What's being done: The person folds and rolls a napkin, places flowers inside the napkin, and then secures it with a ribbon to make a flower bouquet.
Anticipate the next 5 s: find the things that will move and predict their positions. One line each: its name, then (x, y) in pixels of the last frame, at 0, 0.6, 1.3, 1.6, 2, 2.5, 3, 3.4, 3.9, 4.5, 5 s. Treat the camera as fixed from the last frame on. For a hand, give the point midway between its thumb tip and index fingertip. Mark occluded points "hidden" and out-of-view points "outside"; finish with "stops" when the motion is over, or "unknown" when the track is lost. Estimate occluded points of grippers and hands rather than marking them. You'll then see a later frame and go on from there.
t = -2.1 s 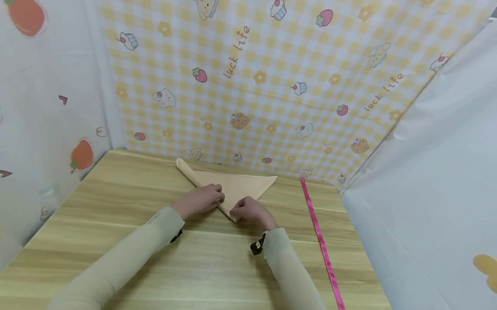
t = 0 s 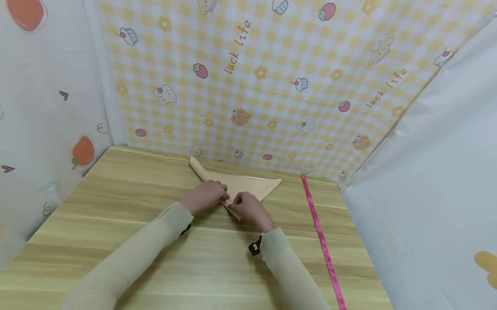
left hand: (221, 202) (224, 199) (225, 199) (225, 197) (224, 201) (226, 203) (228, 200) (231, 199) (233, 201) (236, 198) (238, 200)
right hand: (228, 209) (233, 207) (231, 206) (232, 205) (233, 207) (234, 208) (236, 209) (238, 206) (240, 207) (243, 207) (247, 207)

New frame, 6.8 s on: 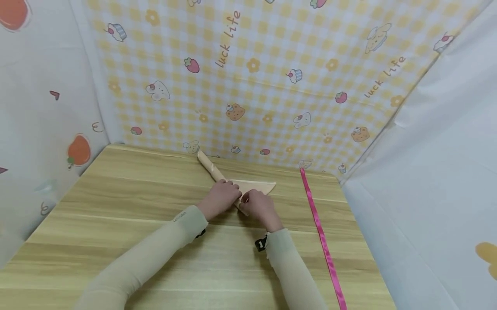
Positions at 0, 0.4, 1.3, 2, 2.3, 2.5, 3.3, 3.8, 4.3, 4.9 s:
left hand: (231, 200) (231, 204) (236, 204) (239, 202) (241, 203) (242, 204) (242, 200) (241, 205) stops
right hand: (238, 208) (239, 210) (243, 208) (244, 208) (245, 207) (246, 205) (249, 208) (248, 211) (246, 211) (246, 216)

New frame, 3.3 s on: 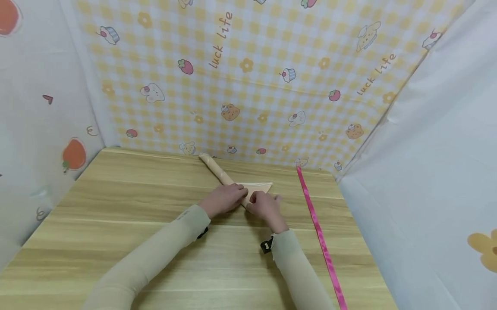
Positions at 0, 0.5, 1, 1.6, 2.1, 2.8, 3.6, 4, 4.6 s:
peach cloth napkin: (228, 182) (228, 182) (227, 181) (227, 183) (230, 185) (231, 187) (234, 190) stops
left hand: (239, 200) (238, 204) (239, 203) (237, 204) (237, 208) (238, 210) (239, 216) stops
right hand: (246, 207) (245, 211) (243, 210) (243, 215) (242, 214) (242, 218) (241, 221) (242, 221) (246, 222)

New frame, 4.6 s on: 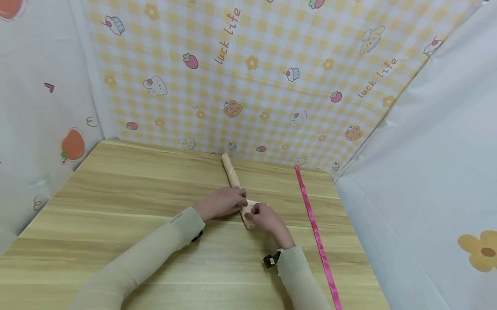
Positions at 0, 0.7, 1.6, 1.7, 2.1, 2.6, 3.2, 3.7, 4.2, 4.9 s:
peach cloth napkin: (237, 188) (238, 187) (242, 187) (241, 187) (241, 188) (244, 189) (244, 189) (244, 191) (246, 191) (232, 199)
left hand: (240, 210) (245, 208) (248, 210) (248, 209) (245, 210) (251, 213) (245, 209) (243, 209) (248, 211) (234, 222)
right hand: (246, 218) (248, 219) (250, 218) (251, 218) (249, 219) (251, 217) (249, 223) (249, 224) (250, 222) (236, 233)

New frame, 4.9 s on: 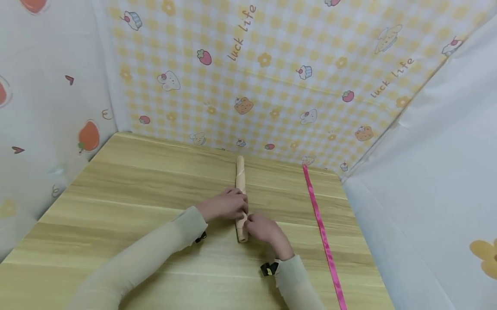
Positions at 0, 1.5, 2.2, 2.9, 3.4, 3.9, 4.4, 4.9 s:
pink satin ribbon: (323, 232) (320, 227) (323, 234) (326, 232) (330, 220) (328, 201) (318, 173) (305, 167)
left hand: (242, 218) (312, 218) (330, 244) (328, 244) (331, 220) (327, 201) (307, 175) (292, 161)
right hand: (244, 228) (306, 232) (326, 251) (331, 244) (331, 221) (332, 201) (325, 177) (306, 165)

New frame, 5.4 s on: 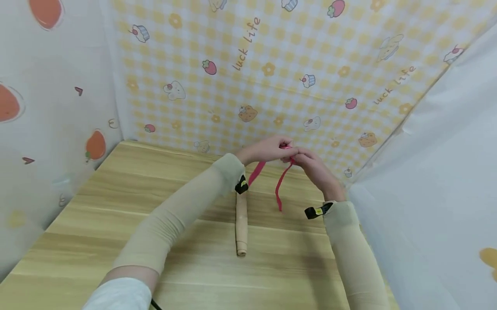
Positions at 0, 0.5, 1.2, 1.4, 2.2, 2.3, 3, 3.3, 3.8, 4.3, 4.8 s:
pink satin ribbon: (287, 150) (272, 143) (255, 148) (251, 152) (246, 163) (246, 164) (248, 171) (248, 175) (248, 179) stops
left hand: (288, 152) (262, 139) (238, 145) (233, 148) (230, 163) (229, 164) (229, 170) (230, 173) (228, 177) (232, 175) (234, 194)
right hand: (287, 155) (277, 152) (264, 153) (258, 156) (252, 167) (252, 167) (252, 174) (252, 177) (249, 183) (249, 177) (244, 191)

